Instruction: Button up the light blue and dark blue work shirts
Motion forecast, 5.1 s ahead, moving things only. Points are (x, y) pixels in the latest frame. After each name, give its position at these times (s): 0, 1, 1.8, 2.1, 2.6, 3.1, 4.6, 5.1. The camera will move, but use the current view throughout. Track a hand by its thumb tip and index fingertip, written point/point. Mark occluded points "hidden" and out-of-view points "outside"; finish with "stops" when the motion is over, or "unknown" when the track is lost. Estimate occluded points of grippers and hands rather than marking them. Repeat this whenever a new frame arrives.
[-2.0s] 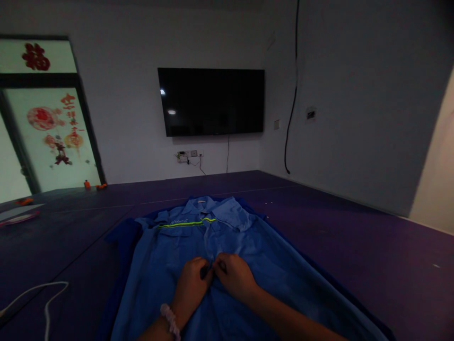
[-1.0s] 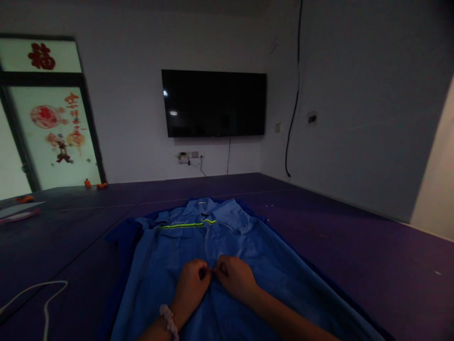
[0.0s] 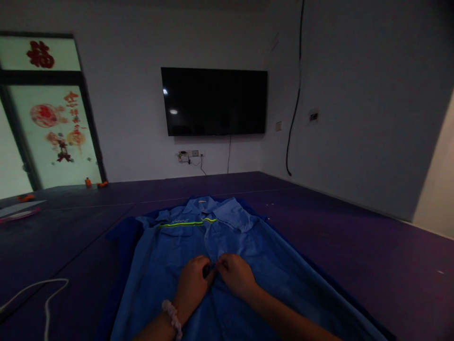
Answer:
left hand: (212, 272)/(211, 278) (213, 271)/(213, 275) (214, 271)/(215, 266) (212, 273)/(215, 268) (213, 270)/(215, 266) (212, 269)/(215, 270) (212, 262)/(209, 274) (209, 255)/(206, 272)
right hand: (220, 265)/(217, 271) (222, 267)/(217, 271) (219, 265)/(217, 271) (220, 265)/(216, 271) (219, 268)/(214, 271) (218, 267)/(215, 271) (218, 266)/(215, 273) (216, 274)/(223, 280)

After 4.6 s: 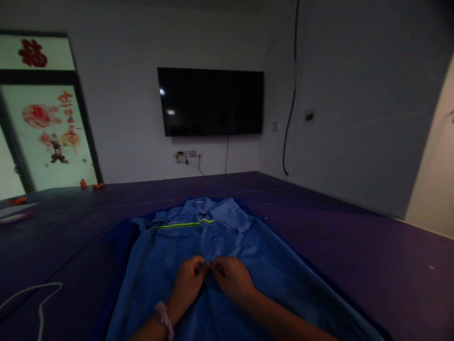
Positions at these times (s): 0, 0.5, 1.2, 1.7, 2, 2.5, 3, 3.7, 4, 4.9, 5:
light blue work shirt: (209, 255) (209, 257) (211, 260) (207, 256) (204, 256) (204, 264) stops
left hand: (210, 262)/(206, 274) (206, 255)/(204, 273) (221, 271)/(216, 278) (210, 257)/(212, 274) (212, 267)/(206, 278) (212, 292)/(201, 286) (214, 287)/(202, 291) (210, 299)/(201, 292) (210, 299)/(205, 297) (214, 295)/(200, 296) (216, 302)/(200, 293)
right hand: (216, 267)/(213, 274) (214, 274)/(221, 280) (216, 297)/(220, 305) (210, 263)/(209, 270) (206, 260)/(208, 272) (207, 285)/(210, 287) (211, 299)/(209, 298) (210, 304)/(211, 299) (208, 307)/(209, 298) (214, 302)/(215, 305) (215, 303)/(216, 306)

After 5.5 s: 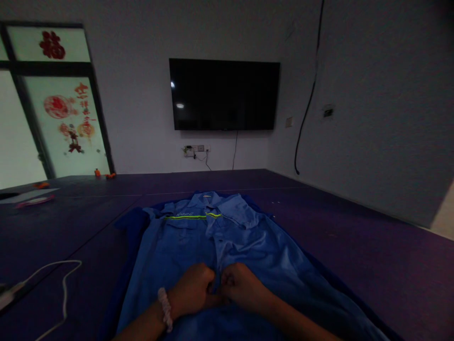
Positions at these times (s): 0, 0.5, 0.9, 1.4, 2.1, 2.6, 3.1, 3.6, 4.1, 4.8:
left hand: (228, 304)/(210, 302) (219, 297)/(210, 301) (215, 297)/(210, 302) (219, 293)/(211, 300) (220, 292)/(208, 287) (222, 299)/(210, 299) (218, 296)/(208, 299) (216, 299)/(208, 302) (216, 298)/(208, 299) (216, 291)/(210, 293)
right hand: (227, 296)/(222, 298) (227, 288)/(221, 295) (226, 287)/(220, 295) (221, 278)/(217, 284) (224, 284)/(211, 270) (226, 286)/(221, 287) (228, 290)/(214, 290) (228, 292)/(217, 290) (228, 292)/(223, 292) (227, 287)/(220, 287)

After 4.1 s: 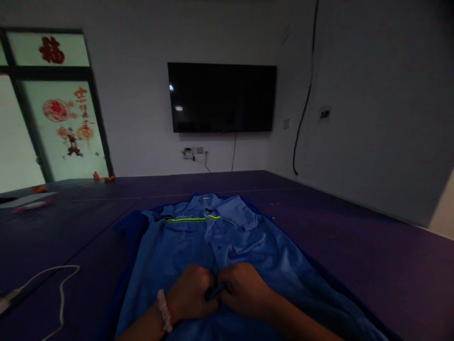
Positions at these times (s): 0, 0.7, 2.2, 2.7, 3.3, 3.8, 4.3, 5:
left hand: (216, 301)/(208, 303) (216, 294)/(209, 296) (217, 297)/(207, 296) (219, 293)/(207, 298) (210, 287)/(207, 297) (210, 292)/(206, 297) stops
right hand: (227, 294)/(223, 295) (227, 289)/(220, 290) (226, 285)/(222, 287) (227, 290)/(216, 289) (220, 293)/(217, 288) (220, 288)/(219, 288) stops

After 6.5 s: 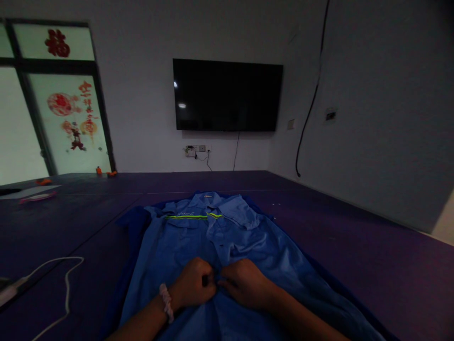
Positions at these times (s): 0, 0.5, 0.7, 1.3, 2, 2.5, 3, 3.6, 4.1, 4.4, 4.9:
left hand: (209, 287)/(209, 293) (211, 288)/(207, 295) (211, 289)/(207, 295) (213, 286)/(208, 292) (215, 287)/(209, 291) (212, 285)/(210, 287) (212, 283)/(210, 287) (212, 272)/(212, 276) (216, 273)/(207, 281) (218, 275)/(211, 285) (219, 275)/(215, 283)
right hand: (222, 285)/(227, 289) (220, 284)/(223, 289) (221, 287)/(224, 289) (221, 289)/(225, 291) (223, 287)/(228, 294) (221, 291)/(228, 293) (222, 288)/(228, 294) (218, 291)/(216, 258) (219, 281)/(219, 284) (221, 281)/(219, 281) (218, 283)/(223, 280)

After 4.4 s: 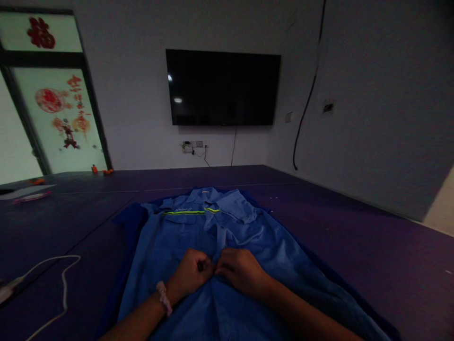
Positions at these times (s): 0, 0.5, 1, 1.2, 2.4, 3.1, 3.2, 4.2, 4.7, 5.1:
left hand: (215, 268)/(208, 278) (216, 268)/(212, 276) (217, 270)/(214, 279) (218, 272)/(212, 282) (226, 281)/(207, 281) (224, 287)/(206, 279) (225, 288)/(207, 279) (223, 277)/(206, 277) stops

